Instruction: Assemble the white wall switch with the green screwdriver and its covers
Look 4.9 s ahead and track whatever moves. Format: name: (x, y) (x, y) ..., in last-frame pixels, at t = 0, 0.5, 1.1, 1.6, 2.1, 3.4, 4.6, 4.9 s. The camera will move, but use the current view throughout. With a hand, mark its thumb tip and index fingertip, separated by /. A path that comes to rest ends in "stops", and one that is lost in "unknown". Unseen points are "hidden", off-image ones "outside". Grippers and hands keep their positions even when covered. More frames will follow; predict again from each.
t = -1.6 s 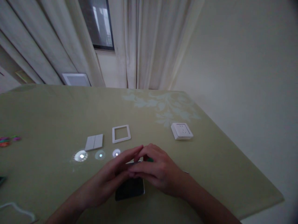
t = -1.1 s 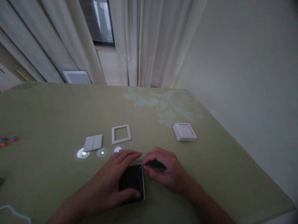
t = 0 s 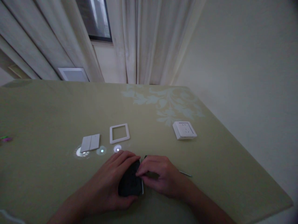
right hand: (140, 177)/(136, 179) (138, 182)/(138, 183) (136, 183)/(137, 186) (138, 182)/(135, 184) (138, 182)/(137, 184) (140, 178)/(137, 178) (139, 181)/(137, 184) (139, 182)/(138, 185)

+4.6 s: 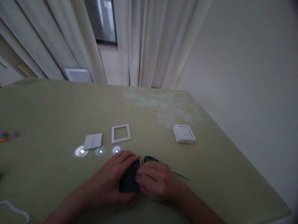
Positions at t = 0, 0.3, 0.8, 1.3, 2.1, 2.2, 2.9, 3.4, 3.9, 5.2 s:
green screwdriver: (161, 165) (161, 165) (161, 165) (160, 165) (171, 156) (173, 152) (151, 141) (144, 144) (141, 146) (136, 159)
switch base with dark face and white sides: (130, 177) (130, 177) (130, 177) (130, 176) (130, 170) stops
left hand: (130, 191)/(143, 162) (130, 191)/(143, 162) (129, 190)/(142, 161) (130, 189)/(142, 161) (133, 181)/(141, 165) (133, 181)/(140, 167) (133, 178)/(140, 166) (132, 180)/(140, 161) (132, 181)/(140, 164) (132, 179)/(140, 167)
right hand: (138, 180)/(136, 183) (138, 181)/(137, 184) (138, 180)/(137, 180) (147, 160)/(145, 161) (164, 145)/(162, 140) (167, 139)/(166, 135) (141, 138)/(142, 125) (139, 140)/(138, 122) (135, 147)/(137, 130) (134, 165)/(119, 141)

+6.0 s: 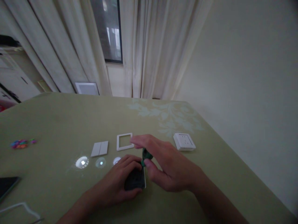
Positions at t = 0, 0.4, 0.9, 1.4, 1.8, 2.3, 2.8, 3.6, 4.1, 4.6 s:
green screwdriver: (146, 158) (144, 165) (150, 168) (144, 171) (147, 168) (144, 165) (146, 159) (142, 159) (145, 148) (145, 155)
left hand: (137, 187)/(143, 172) (136, 187)/(143, 173) (136, 188)/(144, 171) (136, 187)/(142, 176) (137, 187)/(145, 171) (136, 187)/(144, 173) (137, 183)/(144, 167) (136, 180)/(143, 164) (137, 183)/(143, 164) (136, 183)/(143, 163)
right hand: (140, 162)/(133, 147) (139, 168)/(129, 156) (140, 163)/(140, 156) (135, 171)/(136, 156) (138, 165)/(135, 152) (136, 169)/(132, 151) (132, 160)/(138, 150) (133, 168)/(126, 144) (134, 156)/(146, 143) (143, 163)/(139, 157)

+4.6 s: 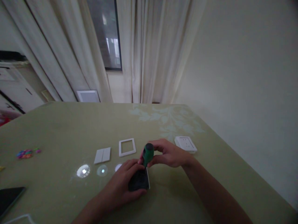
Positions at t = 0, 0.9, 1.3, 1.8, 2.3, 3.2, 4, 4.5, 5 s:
green screwdriver: (147, 159) (148, 151) (142, 157) (145, 159) (145, 160) (166, 153) stops
white rocker cover: (106, 155) (106, 155) (106, 155) (106, 155) (106, 155) (110, 155) (137, 184) stops
left hand: (140, 189)/(146, 168) (142, 191)/(147, 170) (141, 191)/(147, 168) (141, 191)/(148, 167) (141, 190)/(147, 168) (112, 157)/(112, 149) (135, 194)/(140, 174) (139, 189)/(137, 174) (138, 188)/(138, 175)
right hand: (145, 167)/(141, 161) (147, 168)/(145, 156) (143, 169)/(137, 165) (145, 169)/(141, 167) (143, 173)/(142, 167) (164, 154)/(161, 151) (141, 192)/(137, 182) (141, 195)/(135, 187) (139, 200)/(135, 190)

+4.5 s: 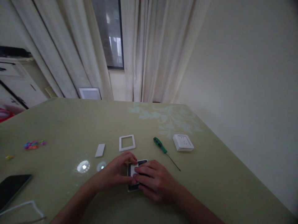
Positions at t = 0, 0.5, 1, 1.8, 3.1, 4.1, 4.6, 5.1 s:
switch base with dark face and white sides: (138, 175) (138, 175) (139, 175) (135, 180) (135, 178) (135, 176) (133, 176) (134, 168)
white rocker cover: (134, 174) (134, 174) (135, 175) (132, 181) (132, 179) (131, 179) (132, 179) (133, 170)
white rocker cover: (100, 150) (100, 150) (112, 156) (138, 168) (139, 174) (138, 176) (138, 174) (139, 167)
left hand: (137, 181)/(136, 167) (137, 180)/(136, 168) (113, 150)/(113, 143) (136, 159)/(136, 155) (137, 162)/(138, 164) (139, 164)/(140, 162) (129, 153)/(131, 150) (123, 147)/(121, 150)
right hand: (139, 186)/(133, 179) (137, 191)/(133, 181) (138, 183)/(135, 173) (142, 179)/(140, 166) (142, 184)/(140, 181) (139, 185)/(137, 179) (137, 186)/(137, 179) (138, 185)/(136, 164)

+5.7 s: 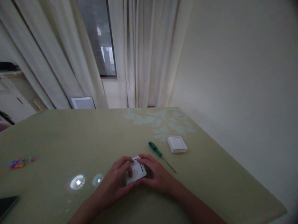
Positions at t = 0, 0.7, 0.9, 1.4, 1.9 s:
left hand: (136, 180)/(131, 176) (129, 171)/(131, 159) (130, 171)/(130, 157) (130, 162)/(130, 158) (130, 173)/(129, 157)
right hand: (137, 185)/(136, 161) (139, 184)/(138, 176) (134, 186)/(136, 175) (131, 185)/(133, 163) (131, 189)/(135, 175)

